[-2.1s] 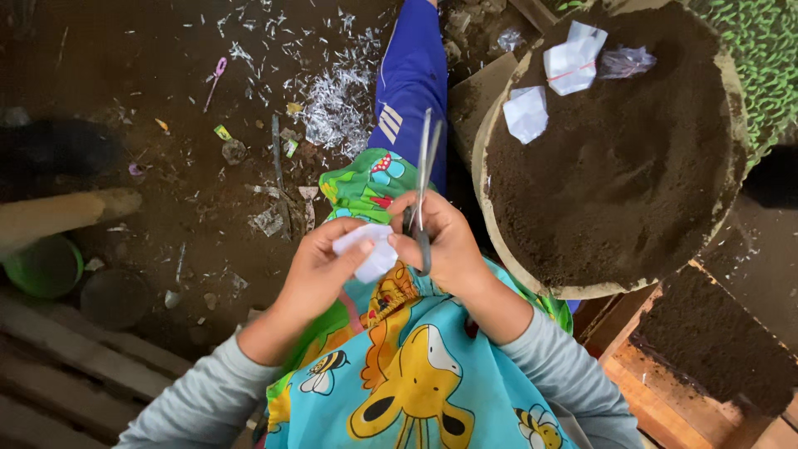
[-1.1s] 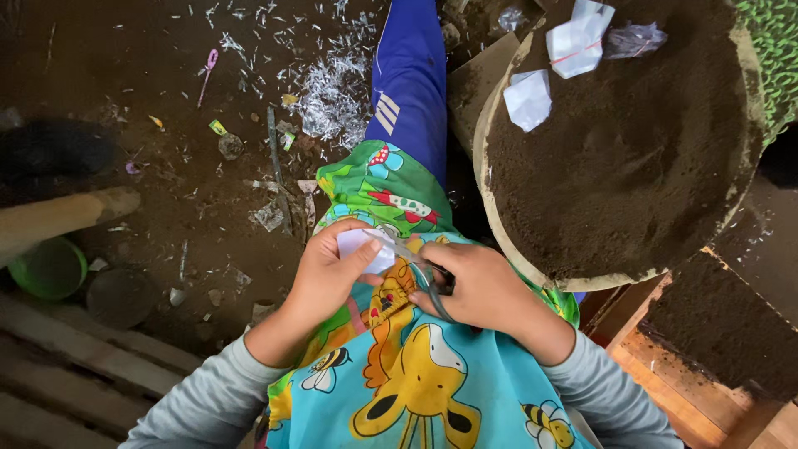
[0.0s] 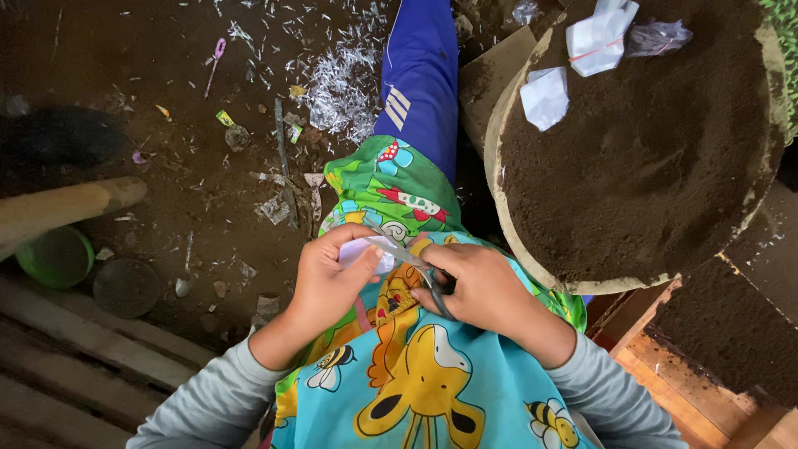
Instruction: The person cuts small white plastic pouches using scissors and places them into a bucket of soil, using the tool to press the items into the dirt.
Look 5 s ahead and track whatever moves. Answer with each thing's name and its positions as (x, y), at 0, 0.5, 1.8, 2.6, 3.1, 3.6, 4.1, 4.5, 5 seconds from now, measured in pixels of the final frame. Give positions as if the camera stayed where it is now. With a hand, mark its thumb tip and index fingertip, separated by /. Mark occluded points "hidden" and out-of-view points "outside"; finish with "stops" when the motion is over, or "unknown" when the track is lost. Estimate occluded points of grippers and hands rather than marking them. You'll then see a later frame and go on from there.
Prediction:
metal scissors with dark handles: (414, 262) (410, 259) (403, 260) (395, 259) (486, 243) (576, 278) (629, 277) (628, 268) (621, 263)
small white plastic pouch: (367, 256) (360, 255) (361, 261) (360, 264) (387, 200) (559, 103) (543, 104) stops
left hand: (376, 249)/(382, 247) (370, 248)/(375, 245) (375, 256)/(375, 254) (377, 258)/(380, 258) (403, 193)/(400, 188) (542, 107)/(574, 85) (591, 60)/(613, 27) (586, 8)/(576, 24) (572, 33)/(567, 48)
right hand: (415, 291)/(426, 272) (403, 287)/(420, 271) (396, 290)/(412, 270) (392, 285)/(413, 272) (463, 278)/(469, 250) (541, 303)/(551, 282) (592, 294)/(607, 273) (595, 286)/(605, 266) (587, 282)/(600, 261)

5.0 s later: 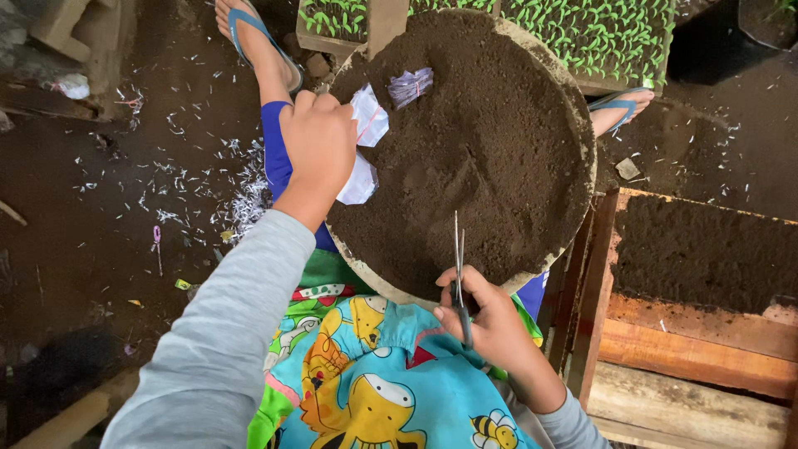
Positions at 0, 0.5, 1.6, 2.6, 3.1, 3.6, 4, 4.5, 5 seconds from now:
metal scissors with dark handles: (459, 281) (454, 276) (398, 100) (349, 225) (358, 249) (334, 272) (328, 267) (312, 315) (305, 321)
small white plastic pouch: hidden hidden (356, 90) (329, 255) (307, 287) (285, 301) (281, 316) (266, 327) (270, 327)
left hand: (340, 119)/(342, 131) (353, 124)/(345, 118) (344, 94)/(340, 94) (302, 235)/(317, 206) (277, 268)/(304, 243) (260, 282)/(267, 270) (253, 313)/(261, 287) (233, 324)/(257, 294) (255, 334)/(252, 309)
right hand: (437, 312)/(441, 288) (430, 309)/(433, 280) (359, 128)/(378, 107) (327, 257)/(325, 230) (336, 289)/(336, 253) (303, 310)/(313, 281) (305, 306)/(309, 285) (288, 344)/(295, 307) (281, 351)/(284, 316)

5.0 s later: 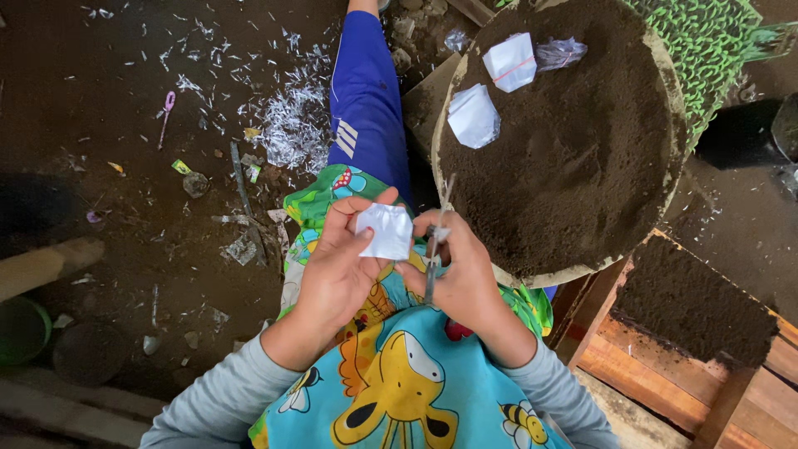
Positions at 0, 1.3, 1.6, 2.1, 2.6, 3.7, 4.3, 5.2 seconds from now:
metal scissors with dark handles: (438, 237) (401, 255) (390, 256) (381, 256) (374, 255) (361, 255) stops
small white plastic pouch: (384, 232) (345, 234) (343, 240) (333, 244) (325, 247) (321, 253) (321, 256) (322, 261)
left hand: (368, 233)/(368, 208) (359, 229)/(359, 220) (357, 234)/(353, 229) (351, 236)/(347, 236) (348, 236)/(341, 237) (343, 243)/(335, 245) (339, 248)/(334, 247) (340, 257)/(334, 254)
right hand: (399, 259)/(417, 224) (395, 286)/(402, 259) (386, 286)/(395, 261) (376, 286)/(385, 265) (367, 285)/(378, 267) (357, 283)/(376, 268) (352, 286)/(370, 269) (358, 295)/(374, 275)

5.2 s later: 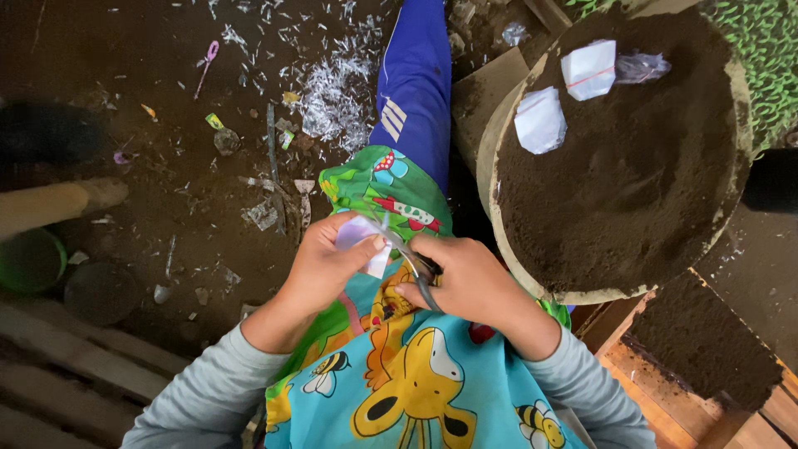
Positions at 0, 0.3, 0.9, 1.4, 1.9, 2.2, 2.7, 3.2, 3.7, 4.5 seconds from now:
metal scissors with dark handles: (404, 251) (403, 249) (403, 250) (404, 250) (404, 251) (402, 253) (424, 269) (401, 266) (399, 261) (423, 285)
small white plastic pouch: (364, 244) (362, 245) (361, 245) (357, 242) (355, 244) (348, 243) (348, 254) (358, 261) (356, 259) (346, 252)
left hand: (382, 243)/(377, 239) (381, 242)/(377, 239) (382, 243)/(376, 240) (381, 241)/(373, 238) (376, 243)/(368, 239) (372, 246)/(363, 242) (375, 256)/(367, 250) (384, 256)/(377, 255) (382, 258)/(373, 255) (375, 251)/(365, 248)
right hand: (397, 285)/(415, 268) (400, 281)/(405, 253) (400, 283)/(412, 263) (407, 274)/(418, 267) (402, 278)/(419, 271) (396, 281)/(411, 269) (400, 289)/(403, 252) (395, 295)/(412, 278) (393, 289)/(411, 276) (423, 321)/(433, 300)

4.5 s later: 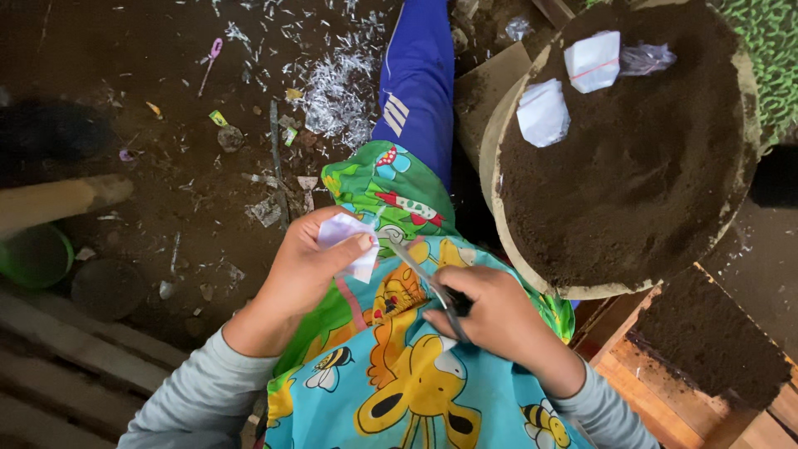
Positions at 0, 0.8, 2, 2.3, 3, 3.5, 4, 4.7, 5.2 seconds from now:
metal scissors with dark handles: (426, 278) (420, 277) (452, 208) (449, 209) (433, 267) (421, 264) (416, 262) stops
small white plastic pouch: (349, 244) (358, 253) (392, 244) (390, 238) (383, 249) (372, 247) (365, 248) (361, 246) (356, 245)
left hand: (379, 244)/(369, 241) (383, 254)/(374, 253) (398, 251)/(405, 234) (392, 228)/(395, 221) (398, 249)/(399, 240) (384, 247)/(386, 241) (382, 247)/(381, 241) (378, 244)/(376, 240) (373, 242)/(372, 242)
right hand: (426, 313)/(437, 292) (420, 306)/(435, 295) (414, 244)/(419, 218) (413, 240)/(422, 213) (434, 296)/(438, 275) (423, 293)/(428, 272) (414, 292)/(424, 273) (414, 287)/(433, 280) (408, 283)/(421, 269)

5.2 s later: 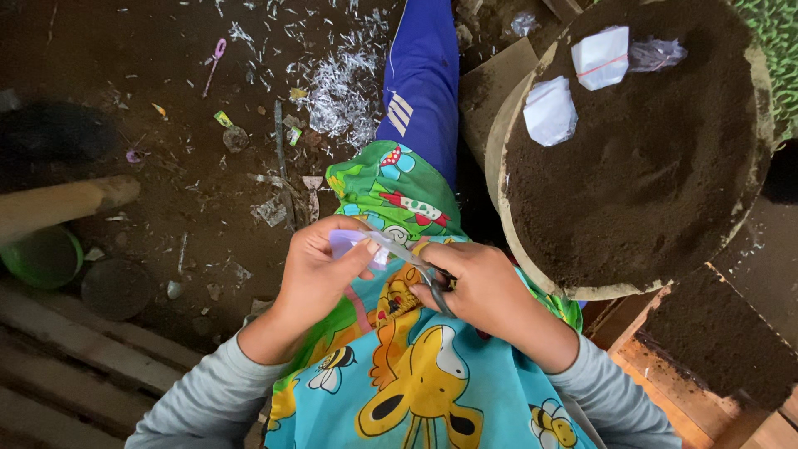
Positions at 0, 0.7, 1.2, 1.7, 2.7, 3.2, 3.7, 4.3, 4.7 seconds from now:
metal scissors with dark handles: (414, 262) (404, 252) (516, 272) (608, 271) (638, 248) (673, 172) (701, 125) (648, 71) (669, 83)
small white plastic pouch: (359, 248) (358, 248) (423, 164) (535, 112) (528, 122) stops
small white plastic pouch: hidden hidden hidden hidden hidden hidden hidden (622, 38) (579, 76)
rubber-banded bundle of white pouches: (601, 57) (601, 57) (601, 57) (601, 57) (609, 61) (611, 64) (606, 63) (618, 62) (673, 44)
left hand: (376, 245)/(374, 245) (373, 247)/(370, 245) (439, 165)/(443, 152) (544, 120)/(574, 105) (590, 54)/(590, 52) (593, 57)/(600, 52) (586, 57)/(594, 44) (592, 37)/(593, 37) (544, 72)/(539, 71)
right hand: (411, 286)/(425, 272) (403, 276)/(418, 263) (493, 277)/(500, 256) (576, 291)/(591, 276) (603, 268)/(619, 254) (629, 186)/(636, 169) (661, 125)/(652, 114) (610, 72)/(630, 61) (607, 97)/(634, 77)

